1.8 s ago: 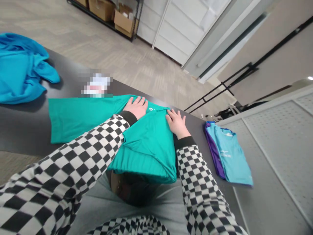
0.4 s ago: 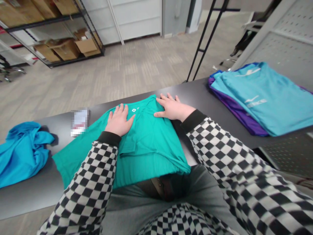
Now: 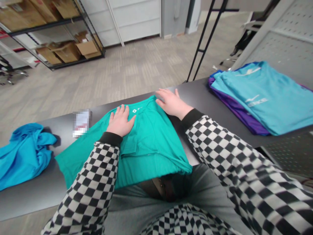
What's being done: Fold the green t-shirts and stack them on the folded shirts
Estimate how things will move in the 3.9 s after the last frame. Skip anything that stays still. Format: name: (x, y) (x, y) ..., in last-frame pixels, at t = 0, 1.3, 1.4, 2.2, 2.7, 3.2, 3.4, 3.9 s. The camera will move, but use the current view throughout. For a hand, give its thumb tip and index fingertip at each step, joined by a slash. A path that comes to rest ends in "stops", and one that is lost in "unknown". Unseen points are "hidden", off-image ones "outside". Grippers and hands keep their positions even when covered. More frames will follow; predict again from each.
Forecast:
right hand: (157, 101)/(154, 94) (163, 91)/(160, 93) (163, 89)/(160, 91) (158, 95)/(154, 98) stops

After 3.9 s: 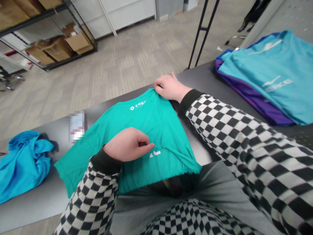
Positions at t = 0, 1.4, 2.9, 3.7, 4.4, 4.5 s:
green t-shirt: (142, 145) (143, 142) (142, 141) (144, 148) (139, 153) (140, 153)
left hand: (153, 144)/(143, 151) (138, 117)/(130, 106) (137, 115)/(130, 105) (179, 122)/(170, 108) (181, 125)/(171, 108) (182, 125)/(171, 108)
right hand: (155, 87)/(154, 90) (156, 88)/(155, 90) (215, 135)/(202, 131) (194, 176)/(197, 169) (193, 178)/(195, 172) (199, 176)/(203, 175)

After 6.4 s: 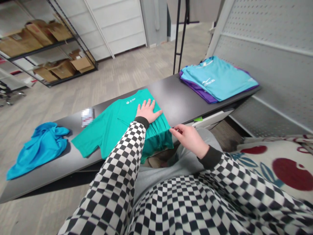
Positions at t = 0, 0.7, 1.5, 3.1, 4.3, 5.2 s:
right hand: (170, 129)/(172, 134) (169, 132)/(169, 133) (179, 128)/(178, 132) (161, 136)/(158, 120) (146, 99)/(143, 99) (146, 99)/(143, 100)

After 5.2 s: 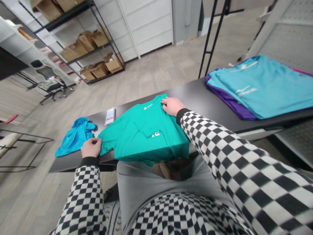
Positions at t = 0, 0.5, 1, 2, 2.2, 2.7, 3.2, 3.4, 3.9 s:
green t-shirt: (147, 132) (151, 132) (159, 132) (159, 129) (160, 128) (157, 128) (156, 128) (156, 127) (157, 131)
right hand: (163, 105)/(161, 105) (162, 105)/(161, 105) (165, 101)/(161, 102) (164, 110)/(170, 112) (165, 107)/(170, 109) (157, 119)/(159, 122) (135, 157)/(140, 154) (137, 154)/(139, 156) (148, 162)/(150, 157)

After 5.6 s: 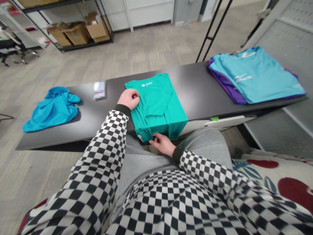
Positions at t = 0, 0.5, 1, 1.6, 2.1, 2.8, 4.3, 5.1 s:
green t-shirt: (156, 106) (157, 108) (157, 109) (154, 108) (154, 108) (156, 115) (157, 117) (156, 114)
left hand: (137, 100)/(138, 100) (141, 99)/(143, 95) (131, 95)/(135, 92) (133, 149)/(133, 142) (149, 142)/(147, 136) (146, 146)/(145, 149) (134, 162)/(132, 157) (131, 86)/(128, 88)
right hand: (150, 142)/(151, 138) (158, 145)/(160, 145) unknown

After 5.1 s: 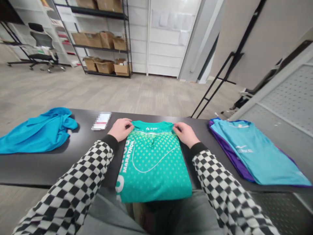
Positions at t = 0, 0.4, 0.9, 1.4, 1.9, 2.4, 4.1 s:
green t-shirt: (154, 160) (154, 159) (154, 159) (154, 157) (154, 151) (153, 150) (159, 159)
left hand: (136, 126)/(132, 127) (135, 132)/(130, 130) (132, 123)/(130, 124) (129, 122)/(129, 122) (125, 137)/(129, 135) (125, 186)/(134, 177) (143, 108)/(140, 101)
right hand: (171, 127)/(174, 129) (173, 133)/(178, 135) (176, 125)/(179, 127) (175, 124)/(177, 125) (182, 138)/(178, 137) (183, 186)/(173, 179) (190, 112)/(193, 106)

